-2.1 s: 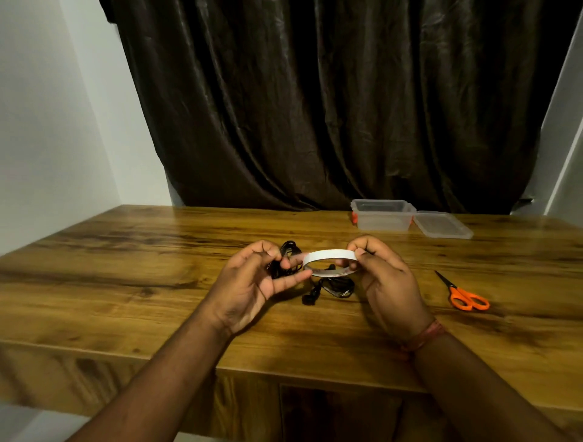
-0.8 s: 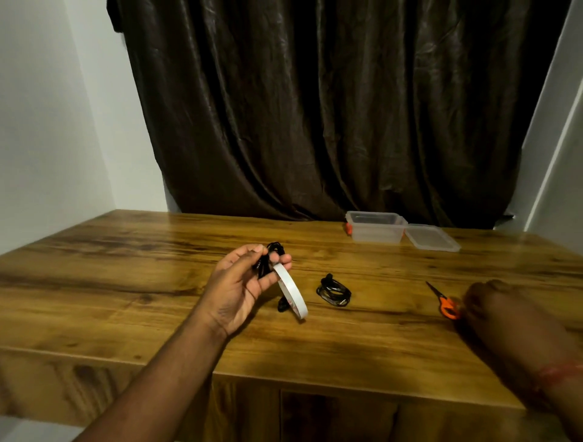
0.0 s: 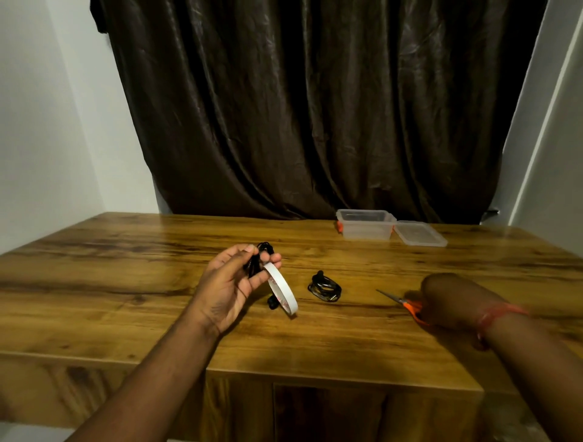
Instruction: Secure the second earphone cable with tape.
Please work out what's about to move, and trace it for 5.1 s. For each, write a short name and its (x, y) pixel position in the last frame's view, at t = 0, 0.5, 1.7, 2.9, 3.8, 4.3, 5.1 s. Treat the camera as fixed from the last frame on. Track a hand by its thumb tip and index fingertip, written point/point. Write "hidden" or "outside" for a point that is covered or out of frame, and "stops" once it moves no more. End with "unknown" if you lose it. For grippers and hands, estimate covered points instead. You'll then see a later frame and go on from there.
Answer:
black coiled earphones: (260, 259) (258, 257) (248, 257) (254, 257) (250, 255) (246, 256) (253, 259)
white tape roll: (281, 289) (279, 285) (276, 269) (281, 271) (279, 270) (273, 273) (281, 281)
orange-handled scissors: (412, 307) (328, 254) (274, 271) (268, 275) (268, 282) (367, 304) (422, 296)
left hand: (254, 251)/(261, 251) (253, 249)/(259, 248) (245, 248)/(251, 246) (250, 248)/(258, 248) (246, 248)/(254, 245) (240, 247)/(251, 243) (251, 252)/(259, 250)
right hand: (411, 307)/(420, 304) (320, 278)/(312, 271) (265, 282)/(256, 299) (268, 273)/(238, 294) (265, 285)/(253, 308) (365, 321)/(382, 334) (316, 273)/(320, 271)

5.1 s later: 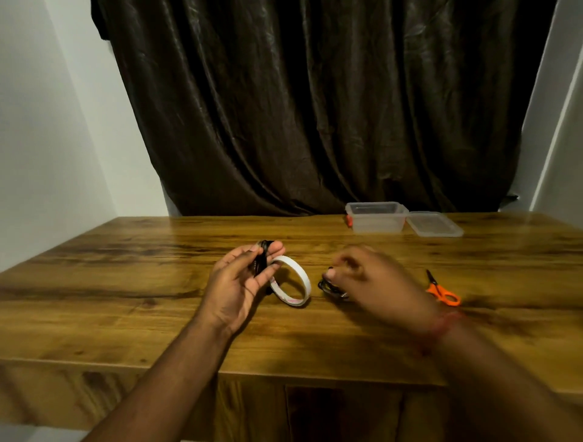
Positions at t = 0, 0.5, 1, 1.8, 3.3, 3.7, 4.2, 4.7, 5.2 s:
black coiled earphones: (261, 259) (264, 260) (272, 269) (292, 275) (294, 278) (294, 281) (297, 281) (294, 285) (290, 276)
white tape roll: (290, 281) (335, 278) (395, 280) (401, 282) stops
small clear tape strip: hidden hidden hidden hidden (296, 272) (296, 273) (310, 266) (305, 269) (300, 272)
left hand: (258, 251)/(266, 249) (252, 248)/(260, 246) (264, 255)/(272, 255) (285, 267)/(290, 271) (289, 271)/(291, 277) (291, 273)/(293, 280) (290, 271)/(295, 277) (300, 272)/(298, 282) (292, 276)/(289, 274)
right hand: (326, 271)/(330, 268) (355, 286)/(349, 285) (399, 290)/(392, 285) (293, 279)/(293, 266) (300, 273)/(300, 271) (297, 279)/(297, 276) (311, 272)/(311, 269) (299, 283)/(298, 276) (298, 281)/(293, 285)

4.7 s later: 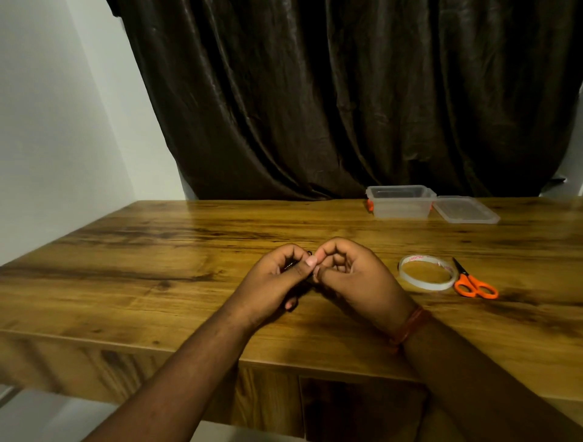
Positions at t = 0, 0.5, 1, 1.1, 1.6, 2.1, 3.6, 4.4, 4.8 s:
black coiled earphones: (308, 272) (305, 262) (301, 261) (301, 262) (301, 264) (310, 267) (315, 273) stops
small clear tape strip: (321, 255) (315, 258) (310, 261) (311, 260) (307, 261) (319, 255) (329, 243) stops
left hand: (315, 258)/(313, 269) (307, 262)/(303, 260) (302, 255)/(299, 254) (301, 256)/(298, 255) (302, 254)/(301, 254) (309, 260)/(309, 258) (308, 259)/(315, 255) (310, 258)/(312, 264) (307, 255)/(305, 258)
right hand: (314, 270)/(313, 262) (312, 268)/(308, 272) (317, 259)/(315, 271) (319, 258)/(315, 271) (310, 263)/(308, 269) (323, 252)/(323, 255) (330, 248)/(331, 254) stops

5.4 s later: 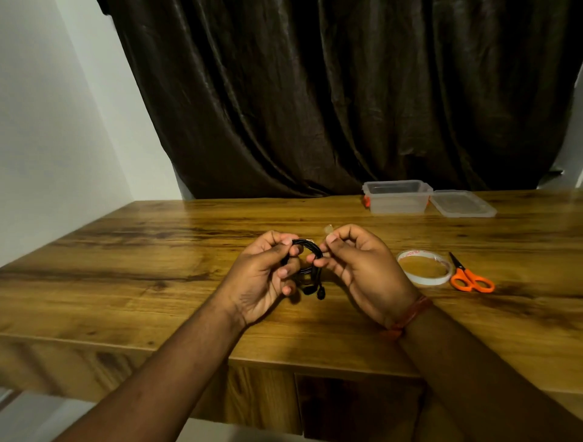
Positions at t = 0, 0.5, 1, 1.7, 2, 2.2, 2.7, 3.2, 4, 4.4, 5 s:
black coiled earphones: (307, 263) (307, 261) (316, 272) (313, 270) (316, 271) (317, 270) (317, 269) (319, 270) (302, 258) (312, 260) (313, 261)
small clear tape strip: (329, 230) (332, 229) (328, 229) (314, 241) (315, 244) (316, 247) (323, 246) (316, 252) (305, 262) (311, 266) (318, 267)
left hand: (291, 243)/(294, 236) (287, 243)/(288, 235) (306, 253)/(306, 255) (303, 250)/(305, 254) (307, 252)/(310, 254) (309, 251)/(309, 254) (308, 260)/(309, 255) (314, 263)/(309, 257) (292, 251)/(293, 246) (301, 251)/(301, 252) (301, 250)/(304, 242)
right hand: (330, 239)/(328, 242) (330, 238)/(327, 240) (329, 236)/(327, 244) (318, 243)/(316, 247) (320, 242)/(319, 246) (324, 242)/(323, 247) (328, 239)/(327, 244) (327, 242)/(327, 247) (310, 260)/(309, 267) (315, 270)/(309, 273) (320, 269)/(317, 263)

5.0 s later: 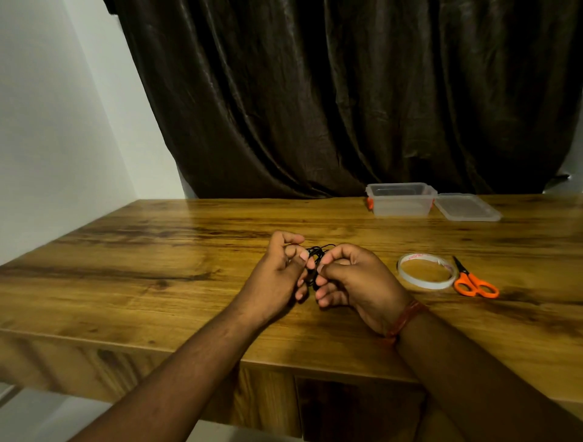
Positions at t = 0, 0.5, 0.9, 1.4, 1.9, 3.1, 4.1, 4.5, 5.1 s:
small clear tape strip: (320, 269) (323, 264) (325, 260) (326, 259) (322, 257) (323, 255) (326, 260) hidden hidden
left hand: (303, 252)/(307, 244) (312, 256)/(318, 258) (307, 249)/(312, 251) (315, 258)/(321, 256) (316, 256)/(321, 255) (314, 258)/(319, 261) (316, 259)/(320, 259) stops
right hand: (322, 271)/(319, 265) (323, 264)/(320, 266) (325, 264)/(322, 265) (328, 265)/(322, 263) (328, 260)/(320, 257) (324, 253)/(318, 258) (329, 257)/(322, 257) (322, 253)/(325, 261) (323, 252)/(345, 243)

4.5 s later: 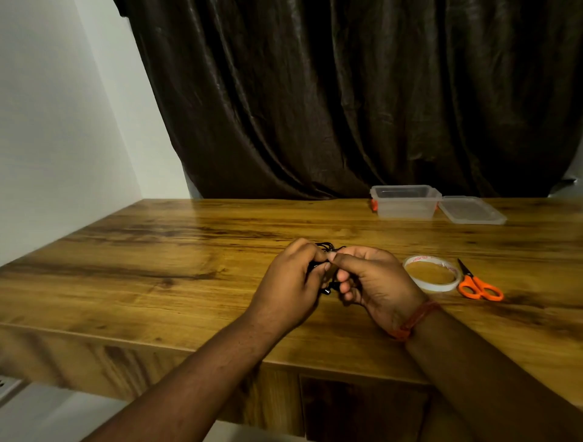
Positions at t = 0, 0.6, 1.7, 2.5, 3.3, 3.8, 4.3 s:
black coiled earphones: (326, 267) (328, 269) (334, 277) (331, 271) (328, 275) (335, 282) (336, 281)
right hand: (327, 254)/(330, 262) (328, 253)/(349, 244) (329, 251)/(331, 256) (332, 246)/(337, 246) (326, 253)/(326, 239) (335, 244)/(330, 251) (335, 244)/(331, 250)

